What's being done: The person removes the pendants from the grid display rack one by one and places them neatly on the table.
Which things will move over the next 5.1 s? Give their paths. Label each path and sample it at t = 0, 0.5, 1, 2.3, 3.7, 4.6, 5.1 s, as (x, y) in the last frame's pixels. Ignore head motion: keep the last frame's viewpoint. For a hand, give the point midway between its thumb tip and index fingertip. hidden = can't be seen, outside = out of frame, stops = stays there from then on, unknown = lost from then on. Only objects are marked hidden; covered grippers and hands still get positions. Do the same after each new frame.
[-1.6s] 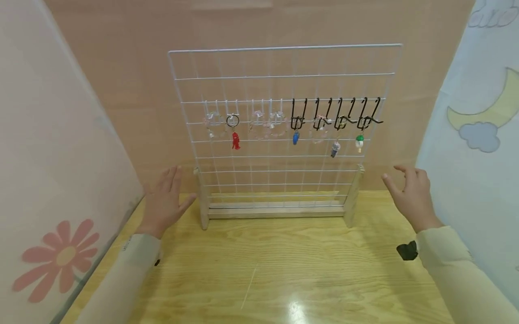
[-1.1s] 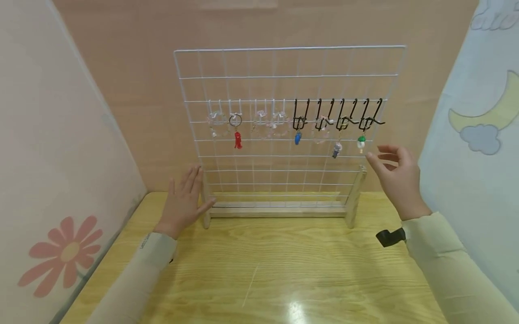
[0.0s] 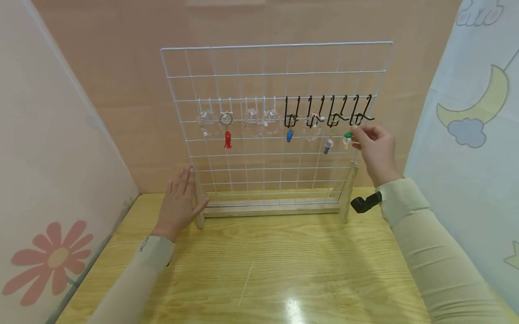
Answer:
green and white cartoon keychain: (348, 138) (353, 139) (360, 141) (329, 181) (279, 246) (270, 241) (271, 237)
right hand: (359, 127) (360, 123) (369, 122) (334, 165) (280, 235) stops

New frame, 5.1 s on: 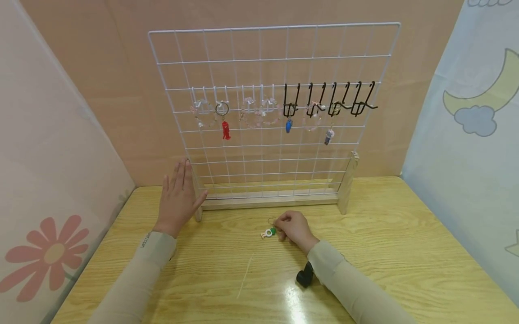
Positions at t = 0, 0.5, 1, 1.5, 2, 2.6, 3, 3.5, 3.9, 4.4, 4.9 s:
pink figure keychain: (329, 136) (329, 136) (329, 136) (329, 136) (329, 136) (332, 140) (336, 142) (341, 141) (340, 147) (327, 171) (313, 198)
right hand: (279, 225) (285, 214) (314, 172) (344, 132) (342, 119) (340, 115) (343, 116) (349, 115) (348, 122) (333, 150) (316, 179)

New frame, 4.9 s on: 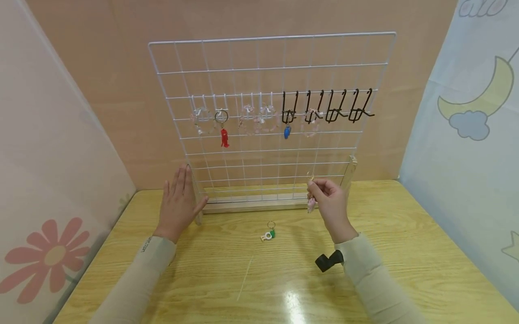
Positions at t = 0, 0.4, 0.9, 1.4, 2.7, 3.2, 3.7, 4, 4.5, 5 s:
pink figure keychain: (311, 202) (305, 217) (296, 233) (294, 236) stops
right hand: (314, 184) (304, 199) (295, 216) (292, 219) (291, 216) (299, 185) (309, 155) (319, 137) (320, 130) (321, 128)

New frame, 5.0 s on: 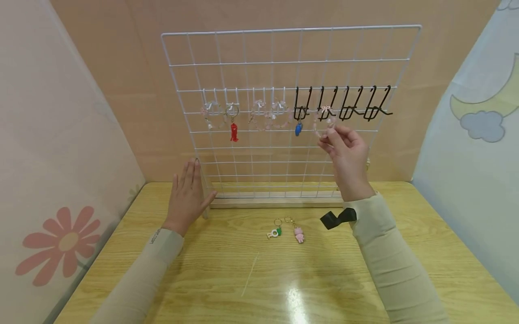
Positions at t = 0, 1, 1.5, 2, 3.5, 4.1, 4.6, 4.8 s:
pale pink bead bracelet: (324, 123) (327, 125) (314, 147) (306, 172) (312, 227) stops
right hand: (334, 127) (336, 122) (321, 142) (313, 169) (316, 220) (319, 218) (318, 206) (317, 197)

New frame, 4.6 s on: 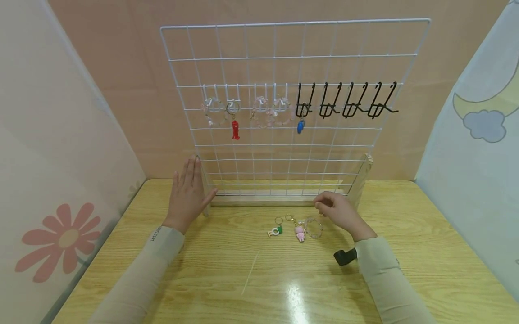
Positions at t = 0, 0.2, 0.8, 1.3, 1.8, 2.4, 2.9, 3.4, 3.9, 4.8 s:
blue charm keychain: (301, 126) (301, 126) (301, 126) (301, 126) (301, 126) (300, 131) (297, 133) (300, 136) (303, 138) (311, 135)
right hand: (320, 204) (319, 196) (317, 164) (314, 138) (313, 124) (305, 121) (302, 120) (306, 121) (307, 122) (314, 117)

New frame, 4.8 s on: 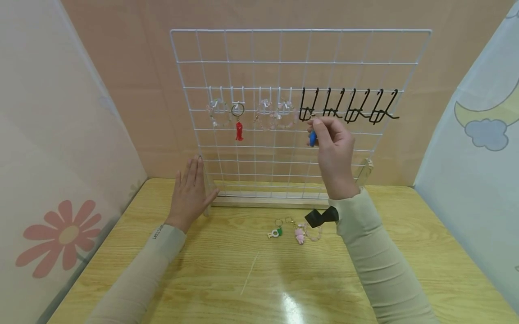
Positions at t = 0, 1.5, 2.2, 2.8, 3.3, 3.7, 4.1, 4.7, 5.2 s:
blue charm keychain: (313, 138) (323, 187) (329, 208) (334, 227) (333, 231) (332, 229) stops
right hand: (317, 120) (324, 177) (332, 198) (336, 216) (335, 221) (333, 220) (333, 220) (334, 217) (320, 199)

